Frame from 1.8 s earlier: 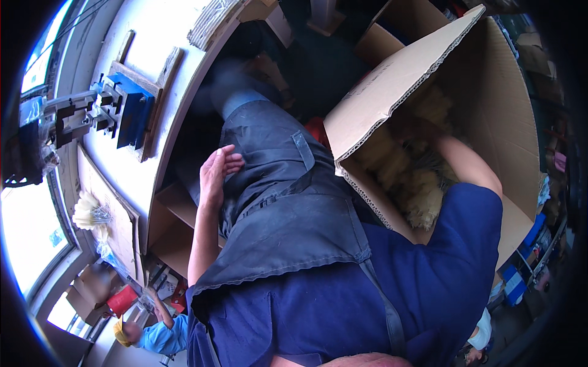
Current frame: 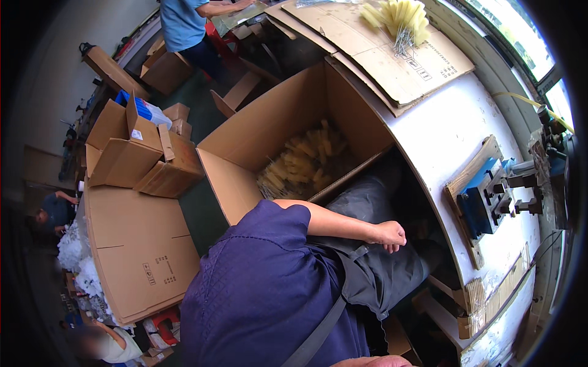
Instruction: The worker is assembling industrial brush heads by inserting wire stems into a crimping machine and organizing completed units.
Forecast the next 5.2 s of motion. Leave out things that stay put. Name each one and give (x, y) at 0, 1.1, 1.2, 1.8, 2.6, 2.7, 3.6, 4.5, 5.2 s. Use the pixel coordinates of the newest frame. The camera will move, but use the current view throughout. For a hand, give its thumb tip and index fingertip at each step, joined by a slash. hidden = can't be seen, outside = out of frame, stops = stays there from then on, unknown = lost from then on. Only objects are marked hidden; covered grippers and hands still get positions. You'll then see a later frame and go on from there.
left hand: (404, 243)/(401, 248) (321, 157)/(321, 158) (325, 184)/(327, 185) (343, 188)/(337, 185) (339, 196)/(335, 185) (339, 196)/(335, 185) (341, 196)/(338, 185) outside outside
right hand: (446, 344)/(443, 345) (356, 220)/(362, 209) (364, 219)/(369, 208) (398, 225)/(396, 224) (395, 227)/(393, 222) (395, 227)/(394, 223) (396, 228)/(394, 225) (391, 233)/(389, 231) (387, 230)/(386, 230)

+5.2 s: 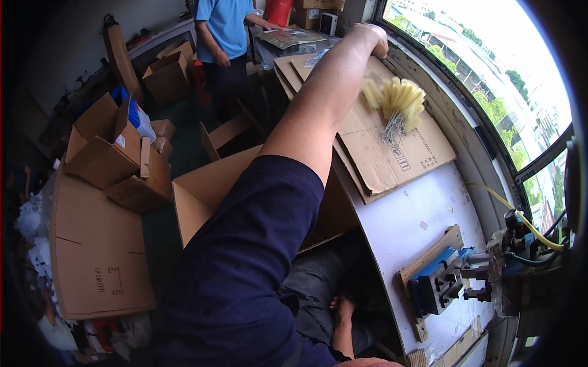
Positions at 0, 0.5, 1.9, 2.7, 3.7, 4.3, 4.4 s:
left hand: (386, 56)/(373, 50) (350, 127)/(346, 122) (311, 224)/(310, 222) (270, 258)/(268, 257) (411, 135)/(392, 100) (384, 119)/(378, 108) (383, 121)/(376, 110)
right hand: (341, 296)/(339, 295) (340, 294)/(341, 290) (345, 294)/(346, 289) (372, 225)/(379, 218) (361, 223)/(371, 215) (372, 220)/(374, 217) (372, 220)/(374, 216)

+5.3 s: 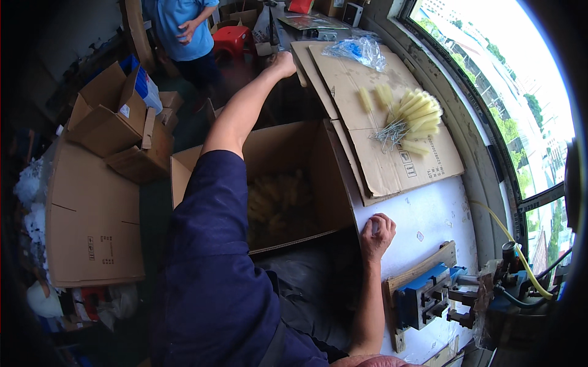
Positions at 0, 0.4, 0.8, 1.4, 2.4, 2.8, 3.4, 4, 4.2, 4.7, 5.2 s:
bundle of yellow wire-stem brushes: (409, 117) (409, 117) (415, 113) (418, 122) (419, 189) (407, 197) (433, 199) (425, 209) (420, 202) (424, 209) (422, 207)
left hand: (291, 66)/(288, 64) (393, 135)/(387, 101) (399, 137)/(395, 109) (392, 133)/(395, 122) (367, 183)/(365, 172) (382, 197)/(369, 189) (423, 222)/(430, 203) (412, 237)/(420, 214) (409, 230)/(416, 214) stops
right hand: (372, 222)/(373, 221) (370, 220)/(370, 220) (370, 220)/(370, 220) (368, 220)/(369, 220) (412, 197)/(405, 197) (399, 214)/(390, 213) (392, 223)/(401, 216) (395, 221)/(403, 216) (389, 222)/(400, 214) (400, 227)/(413, 218) (395, 226)/(411, 214)

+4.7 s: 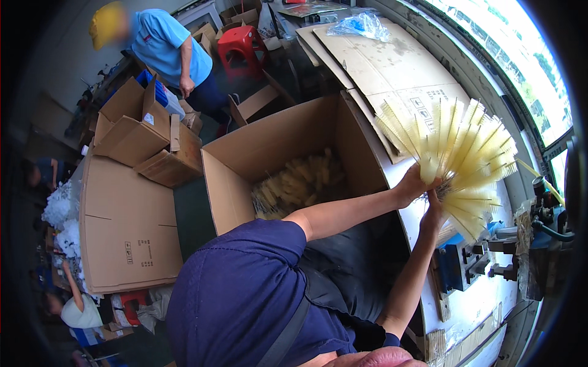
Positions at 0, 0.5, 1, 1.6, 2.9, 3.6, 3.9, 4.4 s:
bundle of yellow wire-stem brushes: (452, 162) (450, 161) (450, 155) (460, 174) (448, 162) (450, 143) (440, 148) (437, 151)
left hand: (443, 180)/(443, 170) (440, 183)/(443, 167) (443, 181)/(448, 167) (444, 191)/(449, 171) (434, 203)/(434, 202) (446, 132)/(452, 123) (452, 132)/(452, 128) (468, 129)/(470, 126)
right hand: (432, 185)/(444, 176) (428, 185)/(442, 173) (433, 183)/(442, 172) (429, 185)/(438, 178) (426, 209)/(413, 196) (361, 248)/(357, 247) (365, 250)/(360, 248) (371, 249)/(368, 248)

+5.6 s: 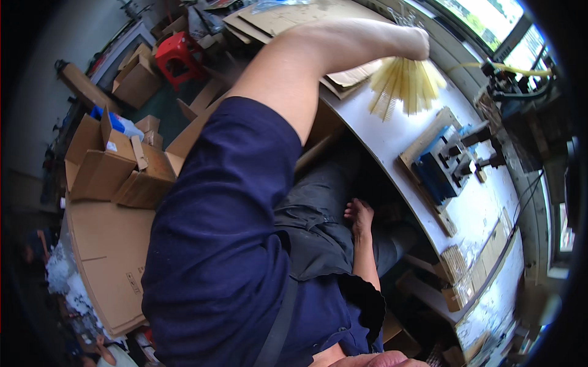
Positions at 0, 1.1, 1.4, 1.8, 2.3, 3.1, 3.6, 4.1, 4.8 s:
bundle of yellow wire-stem brushes: (406, 75) (367, 132) (377, 136) (375, 128) (374, 128) (375, 105) (375, 106) (373, 105) (371, 103)
single yellow wire-stem brush: hidden (415, 157) (449, 176) (445, 171) (454, 166) (465, 146) (450, 139) (468, 174) (472, 182)
left hand: (412, 56)/(414, 54) (374, 175)/(380, 163) (383, 183)/(388, 169) (389, 166)/(390, 155) (382, 175)/(386, 163) (389, 142)/(390, 136) stops
right hand: (356, 200)/(353, 200) (400, 155)/(395, 153) (443, 173)/(433, 166) (439, 173)/(429, 164) (442, 170)/(431, 165) (461, 160)/(444, 151) (444, 145)/(437, 143) (460, 182)/(449, 180) (465, 189)/(456, 189)

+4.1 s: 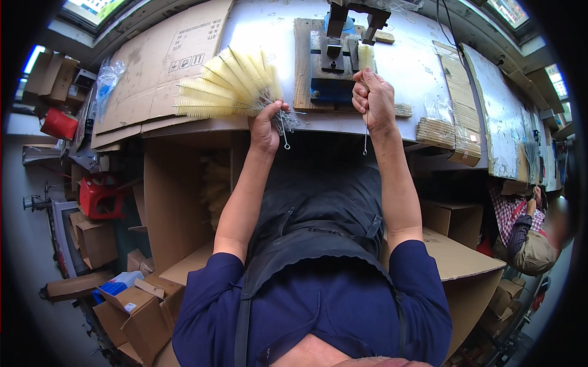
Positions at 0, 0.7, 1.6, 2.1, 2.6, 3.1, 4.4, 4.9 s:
bundle of yellow wire-stem brushes: (237, 90) (235, 90) (235, 109) (237, 91) (239, 83) (233, 86) (248, 99) (238, 103)
single yellow wire-stem brush: (366, 59) (379, 59) (395, 60) (395, 60) (395, 60) (395, 60) hidden hidden
single yellow wire-stem brush: hidden hidden (334, 63) (333, 52) (321, 44) (367, 58) hidden hidden
single yellow wire-stem brush: hidden hidden hidden hidden hidden hidden (300, 67) (361, 62)
left hand: (280, 104)/(274, 95) (278, 105)/(273, 97) (291, 123)/(282, 113) (286, 107)/(276, 98) (284, 99)/(276, 90) (280, 102)/(271, 92) (293, 113)/(288, 103) (287, 117)/(285, 113)
right hand: (369, 69)/(358, 78) (381, 69)/(373, 76) (329, 76)/(320, 84) (345, 53)/(326, 63) (326, 49)/(312, 57) (369, 68)/(359, 78) (317, 80)/(322, 69) (360, 58)/(343, 63)

